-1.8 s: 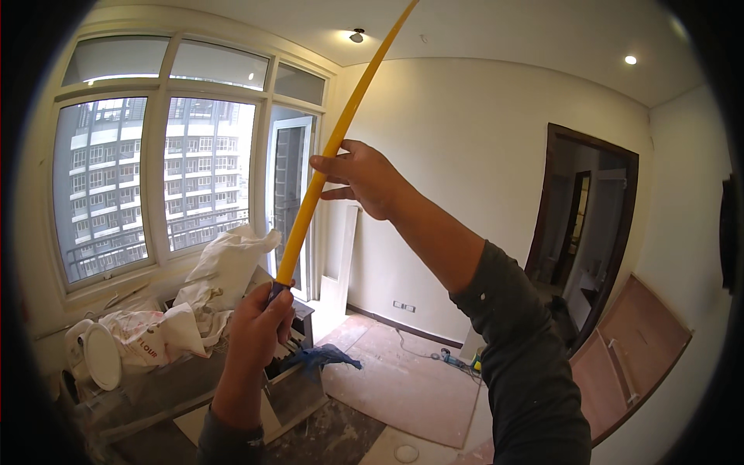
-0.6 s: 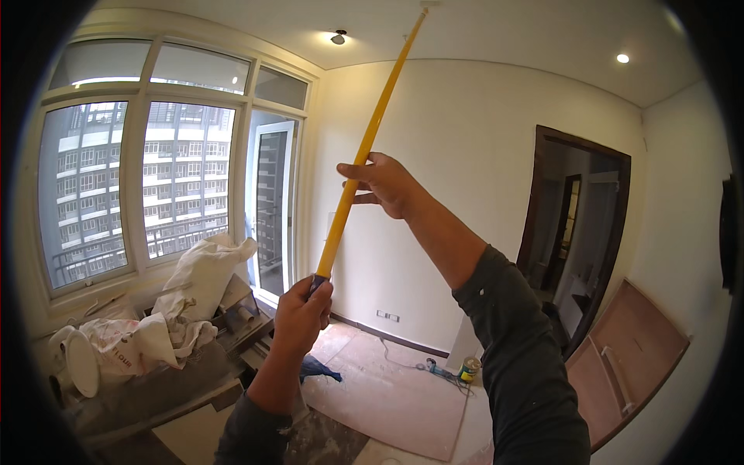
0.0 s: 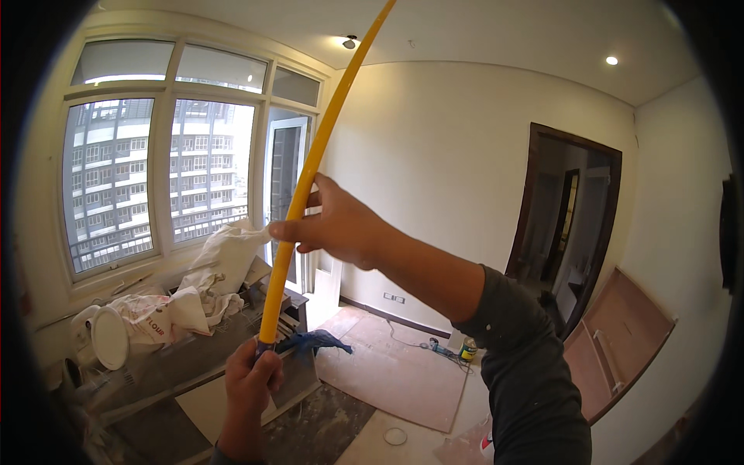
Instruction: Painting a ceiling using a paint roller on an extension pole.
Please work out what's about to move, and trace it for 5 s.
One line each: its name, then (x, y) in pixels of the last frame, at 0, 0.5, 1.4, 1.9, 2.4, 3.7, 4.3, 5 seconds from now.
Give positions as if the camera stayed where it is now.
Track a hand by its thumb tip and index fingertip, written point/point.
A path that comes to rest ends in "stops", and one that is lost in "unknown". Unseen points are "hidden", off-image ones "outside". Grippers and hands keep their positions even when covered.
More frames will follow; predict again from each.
paint roller on yellow extension pole: (310, 169) (307, 167) (405, 142) (404, 149) (349, 162) (417, 446) (480, 414) (492, 393)
left hand: (270, 348)/(275, 336) (258, 377)/(266, 360) (381, 227)/(380, 237) (378, 233)/(380, 240) (306, 313)/(312, 306) outside (441, 399)/(439, 384) (478, 350)/(476, 339)
right hand: (272, 229)/(303, 186) (264, 234)/(296, 184) (389, 146)/(392, 148) (387, 157)/(390, 156) (317, 202)/(336, 178) (442, 427)/(437, 429) (492, 420)/(489, 422) (494, 412)/(490, 413)

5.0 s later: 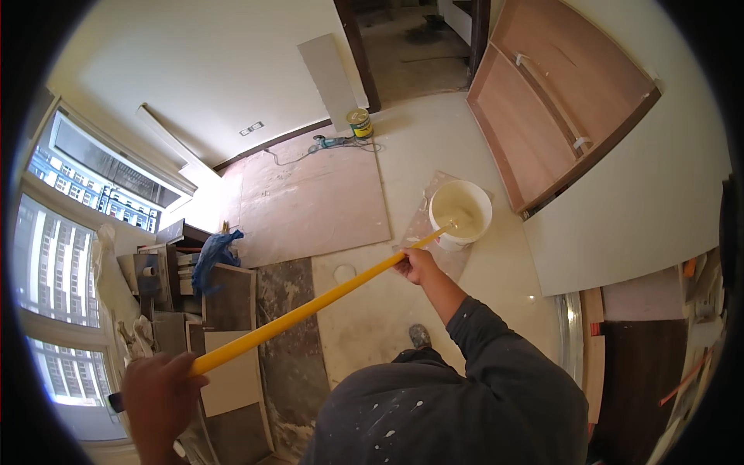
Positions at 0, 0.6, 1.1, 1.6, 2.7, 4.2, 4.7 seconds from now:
paint roller on yellow extension pole: (349, 286) (351, 319) (350, 360) (334, 400) (362, 393) hidden hidden
left hand: (205, 379)/(189, 364) (201, 444)/(191, 434) outside outside outside unknown
right hand: (402, 246)/(398, 249) (382, 282)/(379, 285) (376, 314)/(377, 315) (357, 350)/(358, 351) (368, 364)/(372, 364) unknown

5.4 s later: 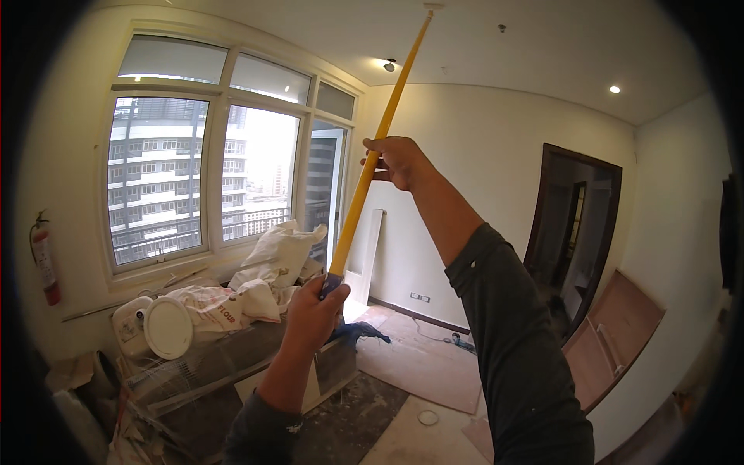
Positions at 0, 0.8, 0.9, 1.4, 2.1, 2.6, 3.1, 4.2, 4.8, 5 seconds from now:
paint roller on yellow extension pole: (373, 157) (238, 173) (252, 155) (362, 149) (375, 169) (273, 190) (220, 158) (328, 147) (183, 191) (173, 180)
left hand: (344, 286)/(343, 287) (218, 447)/(222, 426) (226, 435)/(231, 414) (322, 309)/(320, 315) (343, 314)/(339, 324) (249, 431)/(253, 413) (205, 409)/(209, 410) (291, 282)/(293, 289) (163, 380)/(173, 369) (149, 373)/(163, 362)
right hand: (363, 137)/(367, 144) (204, 196)/(253, 181) (222, 170)/(262, 165) (354, 121)/(361, 132) (365, 149)/(371, 154) (220, 215)/(271, 196) (181, 175)/(235, 166) (305, 151)/(320, 154) (143, 229)/(195, 182) (136, 204)/(186, 169)

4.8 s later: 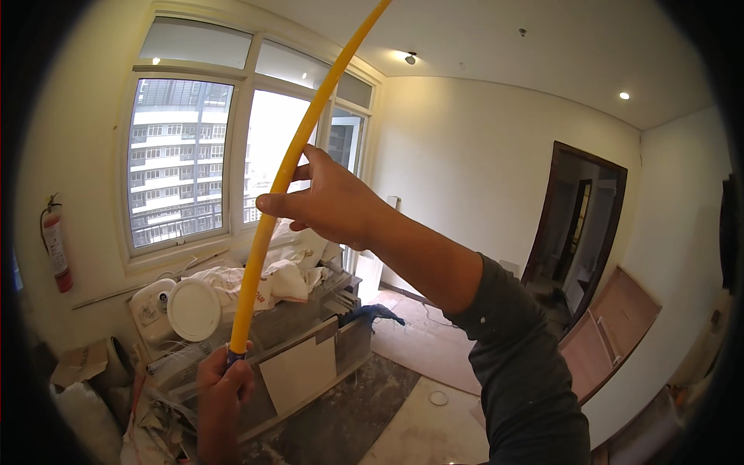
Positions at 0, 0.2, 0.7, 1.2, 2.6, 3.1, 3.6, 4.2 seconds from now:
paint roller on yellow extension pole: (287, 167) (285, 156) (357, 138) (390, 141) (333, 135) (398, 141) (416, 142) (369, 163)
left hand: (242, 358)/(248, 346) (232, 351)/(243, 339) (314, 247)/(319, 248) (359, 222)/(361, 226) (258, 325)/(271, 318) (357, 234)/(359, 237) (375, 252)/(377, 259) (307, 363)/(312, 353)
right hand: (259, 201)/(293, 160) (255, 175)/(287, 148) (346, 119)/(353, 121) (380, 125)/(381, 130) (304, 142)/(322, 133) (388, 122)/(387, 127) (397, 143)/(400, 146) (344, 187)/(359, 165)

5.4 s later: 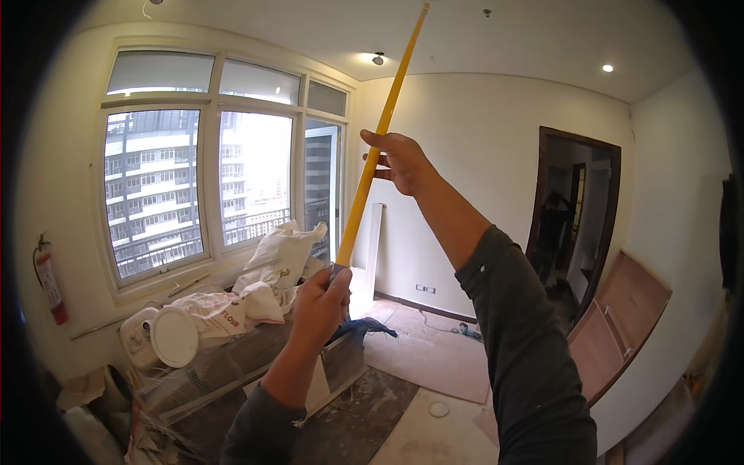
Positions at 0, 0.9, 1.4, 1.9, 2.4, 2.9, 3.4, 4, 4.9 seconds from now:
paint roller on yellow extension pole: (375, 149) (255, 187) (182, 174) (306, 156) (342, 152) (280, 171) (163, 216) (205, 170) (318, 145)
left hand: (346, 270)/(349, 284) (246, 432)/(259, 417) (198, 439)/(214, 426) (277, 318)/(289, 320) (320, 265)/(325, 278) (258, 346)/(266, 353) (173, 421)/(188, 411) (181, 338)/(196, 334) (289, 256)/(296, 259)
right hand: (362, 129)/(369, 140) (166, 244)/(249, 203) (115, 215)/(193, 190) (285, 135)/(304, 147) (328, 134)/(343, 144) (244, 186)/(275, 180) (106, 272)/(166, 221) (174, 188)/(205, 171) (303, 147)/(311, 152)

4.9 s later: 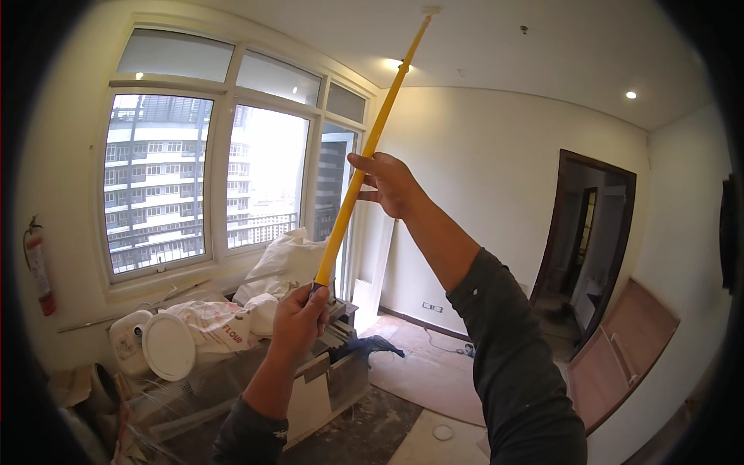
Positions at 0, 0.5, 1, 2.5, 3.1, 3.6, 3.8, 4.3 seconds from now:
paint roller on yellow extension pole: (369, 150) (353, 158) (207, 205) (470, 168) (478, 199) (493, 295) (518, 291) (518, 184)
left hand: (322, 286)/(328, 288) (300, 343)/(305, 356) outside (420, 318)/(421, 325) (392, 429)/(392, 439) outside outside (412, 445)/(411, 444)
right hand: (349, 150)/(352, 157) (326, 166)/(334, 168) (76, 333)/(199, 222) (458, 171)/(442, 175) (479, 241)/(442, 214) unknown

